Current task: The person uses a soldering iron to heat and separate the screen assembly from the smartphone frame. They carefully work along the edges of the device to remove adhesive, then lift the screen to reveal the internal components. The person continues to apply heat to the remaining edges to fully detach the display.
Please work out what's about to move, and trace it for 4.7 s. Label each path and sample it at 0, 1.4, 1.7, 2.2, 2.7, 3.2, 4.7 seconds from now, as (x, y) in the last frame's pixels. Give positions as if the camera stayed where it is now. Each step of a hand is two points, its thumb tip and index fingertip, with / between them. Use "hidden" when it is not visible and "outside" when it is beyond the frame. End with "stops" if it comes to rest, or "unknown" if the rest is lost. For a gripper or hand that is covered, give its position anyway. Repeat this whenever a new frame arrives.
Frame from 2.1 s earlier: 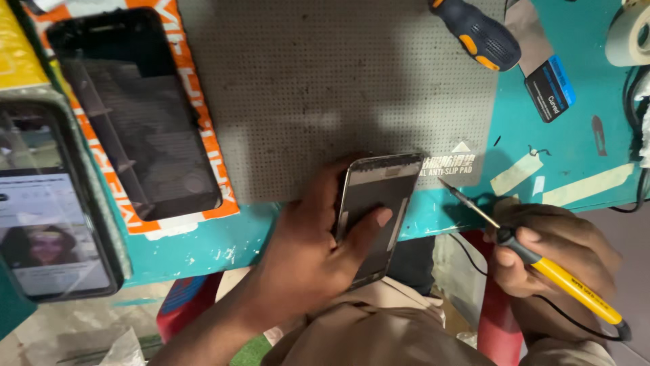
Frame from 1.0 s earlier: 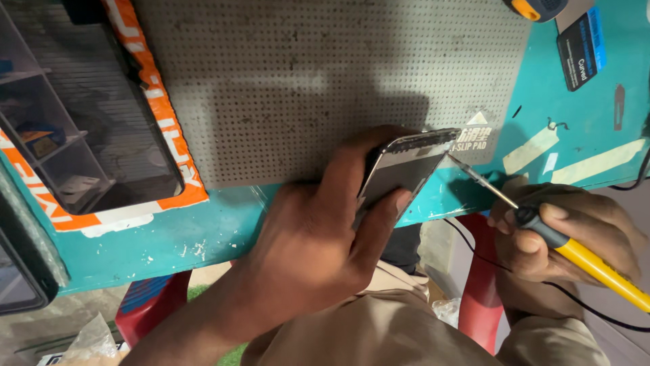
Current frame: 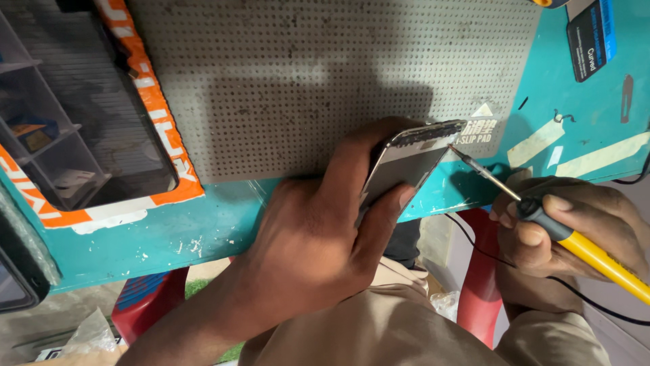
right hand: (524, 226)/(559, 198) (527, 226)/(568, 197) (528, 227)/(567, 198) (527, 229)/(562, 197) (527, 220)/(565, 195) (527, 224)/(570, 198) (530, 215)/(525, 202)

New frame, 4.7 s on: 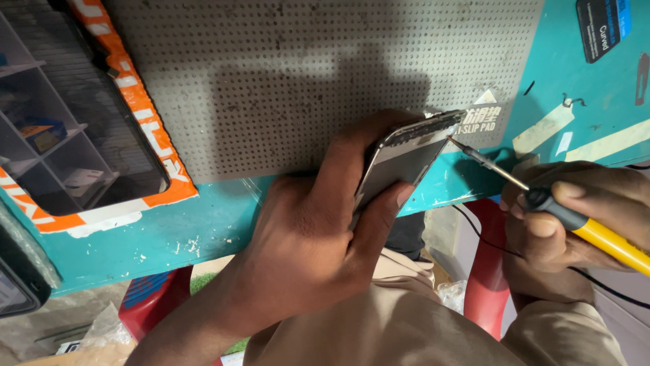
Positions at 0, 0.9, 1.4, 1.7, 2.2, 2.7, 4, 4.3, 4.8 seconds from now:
disassembled smartphone frame: (397, 172) (400, 171) (396, 171) (394, 173) (389, 183) (396, 181) (404, 163) stops
yellow-handled soldering iron: (565, 216) (565, 218) (565, 217) (580, 222) (597, 226) (606, 237) (564, 250) (562, 245) (563, 244)
left hand: (402, 187)/(386, 127) (406, 185)/(390, 125) (402, 185)/(387, 125) (403, 188)/(387, 123) (392, 199)/(379, 112) (413, 187)/(426, 103) (413, 165)/(419, 103) (420, 157)/(427, 98) (420, 162)/(430, 100)
right hand: (539, 203)/(535, 189) (553, 191)/(534, 181) (559, 191)/(526, 198) (574, 193)/(540, 202) (577, 243)/(540, 224) (587, 244)/(551, 210) (543, 260)/(572, 233) (538, 252)/(570, 228) (540, 249)/(574, 227)

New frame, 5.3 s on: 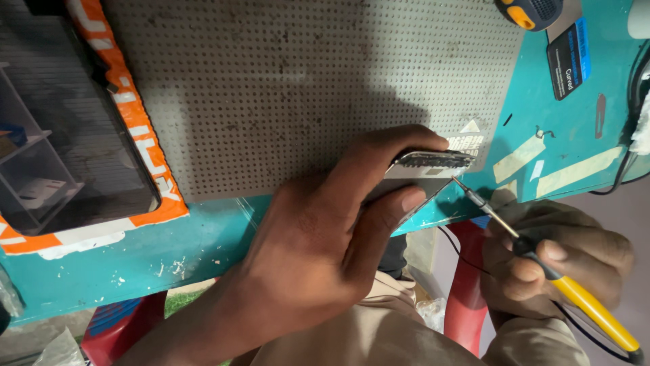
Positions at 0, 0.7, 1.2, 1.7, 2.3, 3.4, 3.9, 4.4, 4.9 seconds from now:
yellow-handled soldering iron: (542, 265) (557, 275) (560, 277) (557, 279) (551, 278) (554, 275) (553, 272) (552, 266) (544, 269)
right hand: (521, 267)/(560, 243) (555, 249)/(528, 250) (555, 248)/(523, 252) (553, 250)/(530, 253) (549, 258)/(511, 266) (542, 239)/(536, 226) (546, 229)/(534, 206) (515, 254)/(556, 229) (514, 258)/(553, 233)

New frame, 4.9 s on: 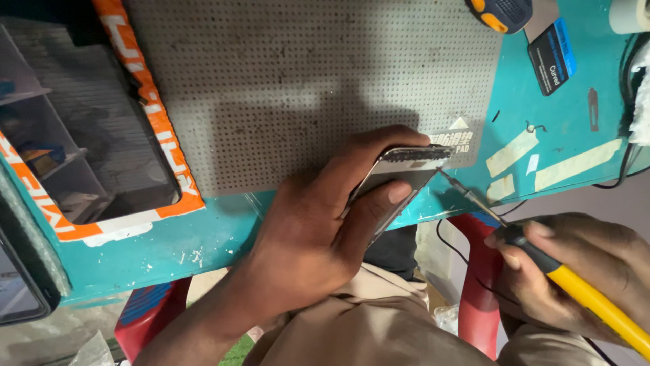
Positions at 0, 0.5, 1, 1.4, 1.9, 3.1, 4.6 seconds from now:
disassembled smartphone frame: (390, 191) (389, 191) (386, 189) (388, 191) (379, 199) (312, 329) (302, 276)
yellow-handled soldering iron: (540, 257) (533, 261) (587, 288) (609, 246) (589, 228) (468, 138) (468, 138)
left hand: (403, 192)/(409, 140) (400, 193)/(406, 143) (394, 186)/(402, 139) (403, 189)/(408, 140) (390, 194)/(396, 149) (291, 279)/(394, 205) (308, 204)/(357, 261)
right hand: (514, 250)/(547, 222) (503, 255)/(541, 229) (583, 254)/(535, 258) (574, 237)/(540, 230) (587, 206)/(533, 218) (477, 193)/(461, 173) (343, 216)/(344, 199)

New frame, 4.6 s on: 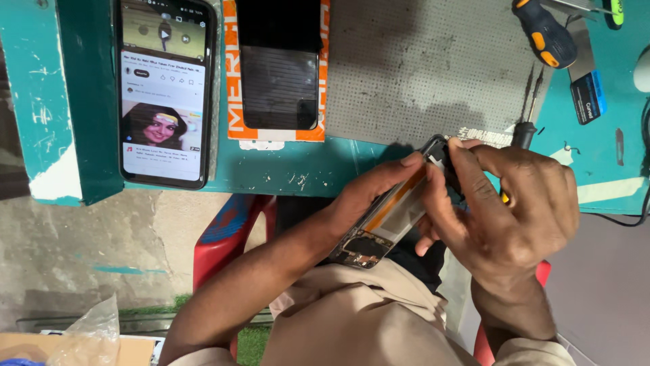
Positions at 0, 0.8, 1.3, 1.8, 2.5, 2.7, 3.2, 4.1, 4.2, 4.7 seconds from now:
disassembled smartphone frame: (395, 206) (389, 205) (395, 211) (459, 185) (387, 123) (388, 133) (380, 152) (379, 137) (382, 134) (390, 135)
left hand: (411, 153)/(437, 204) (403, 149)/(435, 201) (401, 150)/(449, 202) (352, 192)/(434, 194) (294, 107)/(452, 72) (304, 90)/(440, 87) (303, 113)/(426, 109) (303, 95)/(429, 94) (305, 103)/(429, 102) (326, 103)/(404, 102)
right hand: (438, 165)/(456, 143) (430, 162)/(449, 142) (423, 193)/(457, 149) (524, 177)/(536, 152) (414, 198)/(431, 156) (473, 174)/(483, 141) unknown

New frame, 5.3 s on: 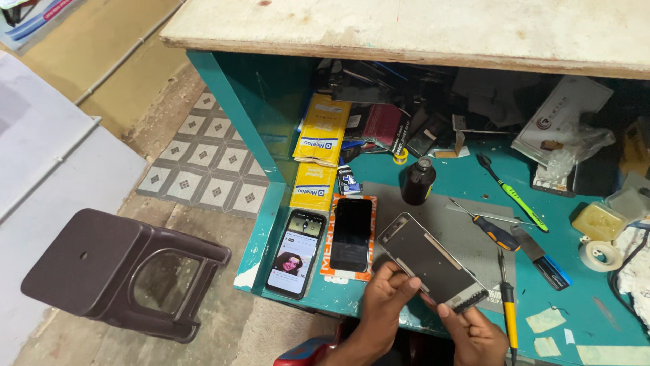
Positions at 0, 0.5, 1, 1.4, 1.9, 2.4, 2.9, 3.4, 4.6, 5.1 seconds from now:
disassembled smartphone frame: (432, 262) (425, 264) (425, 261) (420, 263) (433, 275) (431, 274) (428, 283) (427, 265) (456, 262) (455, 272)
yellow-handled soldering iron: (508, 298) (508, 298) (508, 298) (508, 298) (508, 298) (508, 298) (508, 298) (513, 303) outside outside
left hand: (416, 278)/(415, 267) (424, 288)/(422, 272) (426, 288)/(420, 273) (426, 298)/(417, 278) (438, 309)/(427, 293) (435, 309)/(425, 294) (437, 311)/(432, 298) (423, 280)/(422, 253) (478, 286)/(481, 275) (480, 296)/(466, 274)
right hand: (443, 307)/(442, 292) (445, 304)/(445, 284) (446, 298)/(441, 280) (449, 309)/(442, 292) (457, 320)/(453, 308) (455, 319)/(452, 313) (453, 321)/(448, 311) (504, 308)/(524, 293) outside/(568, 352) (570, 365)/(573, 352)

